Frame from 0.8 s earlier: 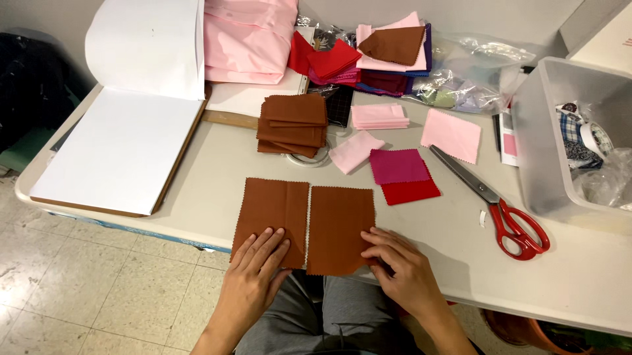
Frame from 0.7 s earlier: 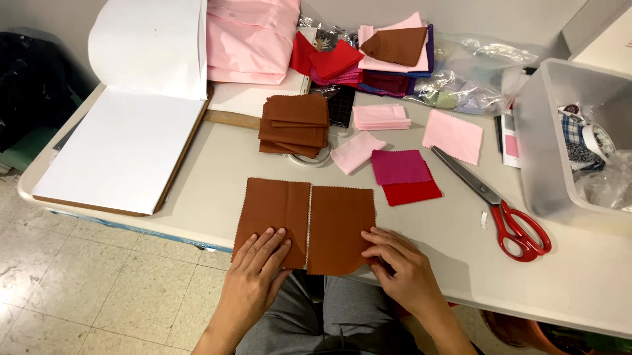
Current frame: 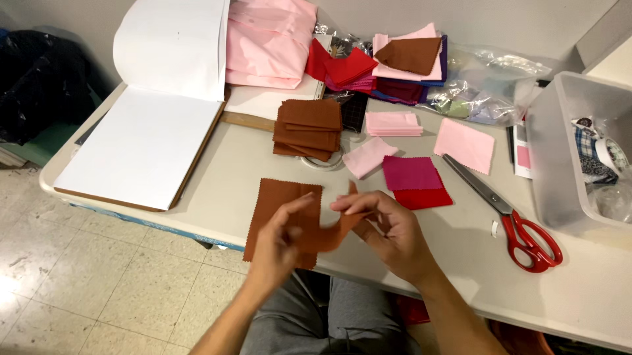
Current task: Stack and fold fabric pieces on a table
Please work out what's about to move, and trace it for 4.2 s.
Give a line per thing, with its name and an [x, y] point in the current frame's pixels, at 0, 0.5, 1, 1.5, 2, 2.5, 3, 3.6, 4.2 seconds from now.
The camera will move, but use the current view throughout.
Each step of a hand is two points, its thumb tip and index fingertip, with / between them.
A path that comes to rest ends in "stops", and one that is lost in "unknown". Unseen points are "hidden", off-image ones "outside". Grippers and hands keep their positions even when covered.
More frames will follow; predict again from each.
brown fabric piece with pinked edges: [326, 235] [286, 221] [282, 225] [279, 217] [253, 188] stops
brown fabric swatch with pinked edges: [311, 114] [311, 114] [311, 114] [311, 114] [309, 111] [306, 129] [320, 181] [350, 225] [351, 208]
left hand: [299, 237]/[313, 201] [255, 223]/[268, 220] [238, 224]/[266, 220] [313, 260]/[304, 221] [284, 205]/[274, 193] [272, 194]/[271, 177] [307, 220]/[297, 181] [317, 253]/[326, 246] [319, 227]/[320, 225]
right hand: [349, 223]/[349, 216] [314, 248]/[309, 245] [314, 254]/[306, 248] [328, 126]/[339, 113] [323, 113]/[343, 95] [332, 147]/[318, 148] [345, 199]/[335, 197] [381, 255]/[376, 254] [379, 221]/[388, 233]

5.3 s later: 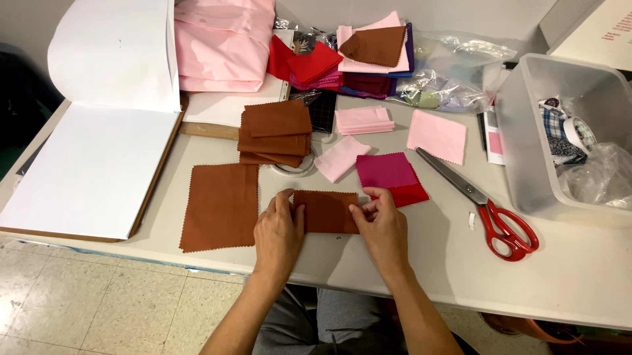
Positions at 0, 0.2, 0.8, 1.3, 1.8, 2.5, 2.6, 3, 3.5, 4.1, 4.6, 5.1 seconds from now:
brown fabric swatch with pinked edges: [326, 212] [326, 212] [326, 213] [326, 212] [328, 214] [324, 207] [353, 192] [371, 178] [377, 160] [383, 207] [382, 218] [382, 218]
left hand: [300, 210]/[291, 195] [297, 210]/[292, 196] [296, 212]/[291, 196] [295, 212]/[292, 198] [321, 226]/[330, 216] [330, 217]/[337, 204] [349, 200]/[341, 202] [355, 172]/[346, 163] [356, 165]/[360, 146] [362, 209]/[364, 194] [353, 181]/[353, 177] [327, 129]/[329, 121]
right hand: [355, 208]/[367, 192] [354, 211]/[361, 199] [352, 214]/[363, 197] [354, 214]/[366, 194] [373, 205]/[378, 196] [388, 215]/[397, 193] [384, 214]/[403, 183] [376, 185]/[385, 155] [399, 160]/[398, 145] [396, 209]/[390, 191] [423, 181]/[424, 168] [379, 188]/[378, 179]

